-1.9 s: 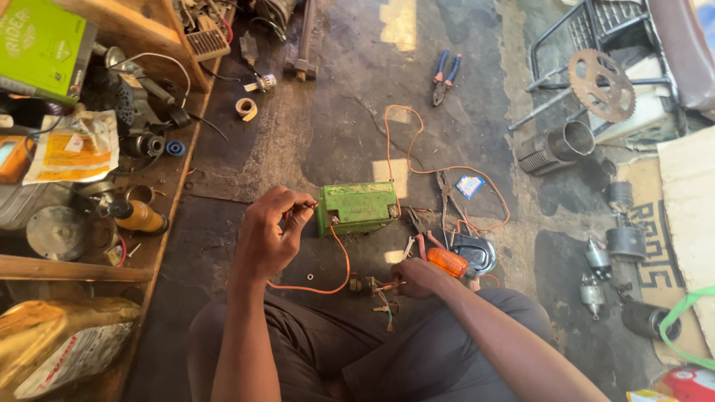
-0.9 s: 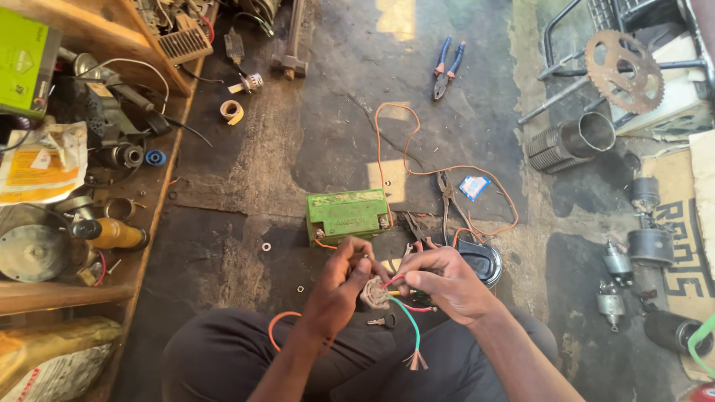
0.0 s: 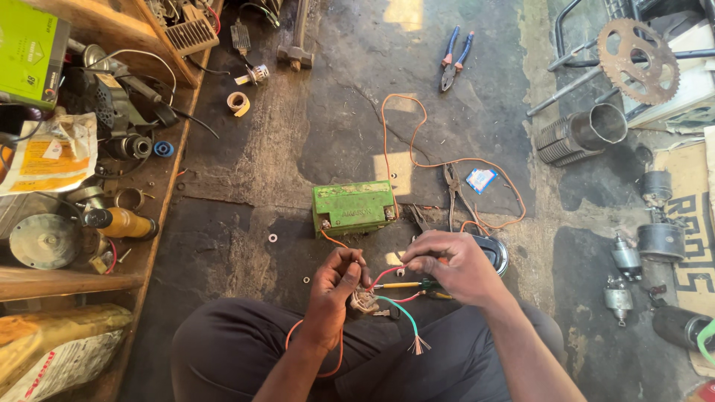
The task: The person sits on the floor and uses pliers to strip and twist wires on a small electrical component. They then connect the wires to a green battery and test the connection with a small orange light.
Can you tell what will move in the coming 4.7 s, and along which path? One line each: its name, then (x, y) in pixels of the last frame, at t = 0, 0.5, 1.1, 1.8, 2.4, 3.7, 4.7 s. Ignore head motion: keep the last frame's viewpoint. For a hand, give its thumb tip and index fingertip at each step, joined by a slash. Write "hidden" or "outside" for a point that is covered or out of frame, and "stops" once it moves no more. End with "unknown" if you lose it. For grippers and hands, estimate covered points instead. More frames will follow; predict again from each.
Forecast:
small ignition switch with red and green wires: (363, 301) (374, 306) (369, 292) (369, 294) (364, 292) (358, 288) (346, 282)
orange battery lead wire: (313, 371) (339, 379) (330, 365) (331, 248) (332, 363) (317, 243) (327, 357)
left hand: (359, 265)/(364, 264) (362, 273)/(371, 266) (367, 285)/(367, 247) (362, 291)/(362, 258) (363, 279)/(355, 262) (361, 277)/(348, 262) (349, 267)/(333, 254)
right hand: (412, 268)/(409, 260) (410, 286)/(404, 286) (397, 288)/(375, 280) (390, 279)/(383, 280) (381, 279)/(382, 277) (366, 274)/(371, 278) (361, 276)/(356, 271)

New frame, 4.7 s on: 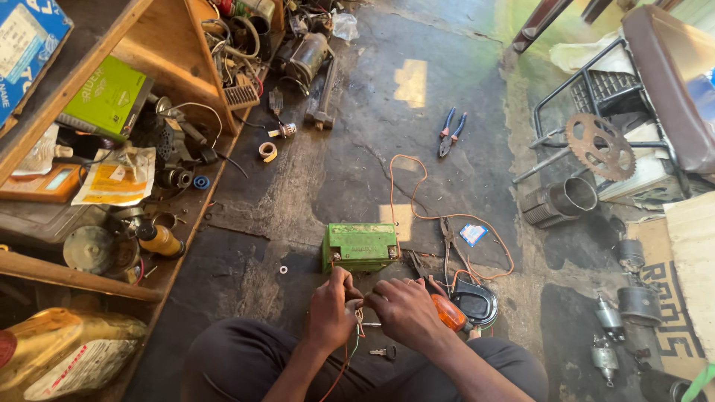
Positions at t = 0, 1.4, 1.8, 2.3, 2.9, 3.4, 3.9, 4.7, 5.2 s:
small ignition switch with red and green wires: (357, 313) (365, 306) (370, 306) (365, 305) (363, 301) (365, 302) (384, 276) (361, 309) (358, 303)
orange battery lead wire: (335, 384) (324, 387) (323, 386) (320, 389) (322, 385) (315, 398) (301, 330) (228, 313) (218, 311)
left hand: (360, 300)/(347, 285) (360, 302)/(361, 293) (368, 293)/(357, 287) (364, 290)/(350, 282) (366, 289)/(357, 283) (355, 293)/(340, 266) (289, 323)/(293, 291) (227, 313)/(220, 304) (353, 309)/(353, 288)
right hand: (372, 307)/(367, 303) (378, 299)/(380, 297) (389, 279)/(381, 295) (374, 297)/(375, 290) (378, 288)/(378, 290) (367, 316)/(360, 286) (385, 295)/(377, 267) (364, 326)/(357, 301) (363, 322)/(354, 287)

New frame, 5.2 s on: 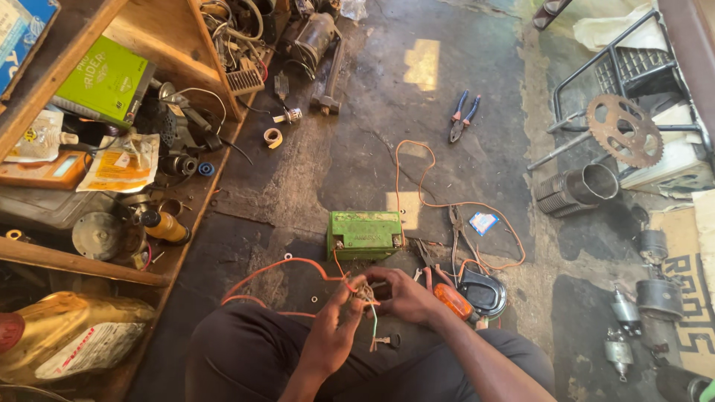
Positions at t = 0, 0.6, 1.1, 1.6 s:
small ignition switch with red and green wires: (365, 294) (349, 305) (355, 303) (354, 315)
orange battery lead wire: (225, 299) (223, 284) (225, 296) (234, 276)
left hand: (359, 300)/(359, 279) (341, 286)/(359, 287) (353, 289)/(364, 294) (345, 289)/(359, 296)
right hand: (370, 313)/(361, 278) (374, 307)/(370, 273) (373, 303)/(375, 277) (390, 289)/(389, 270)

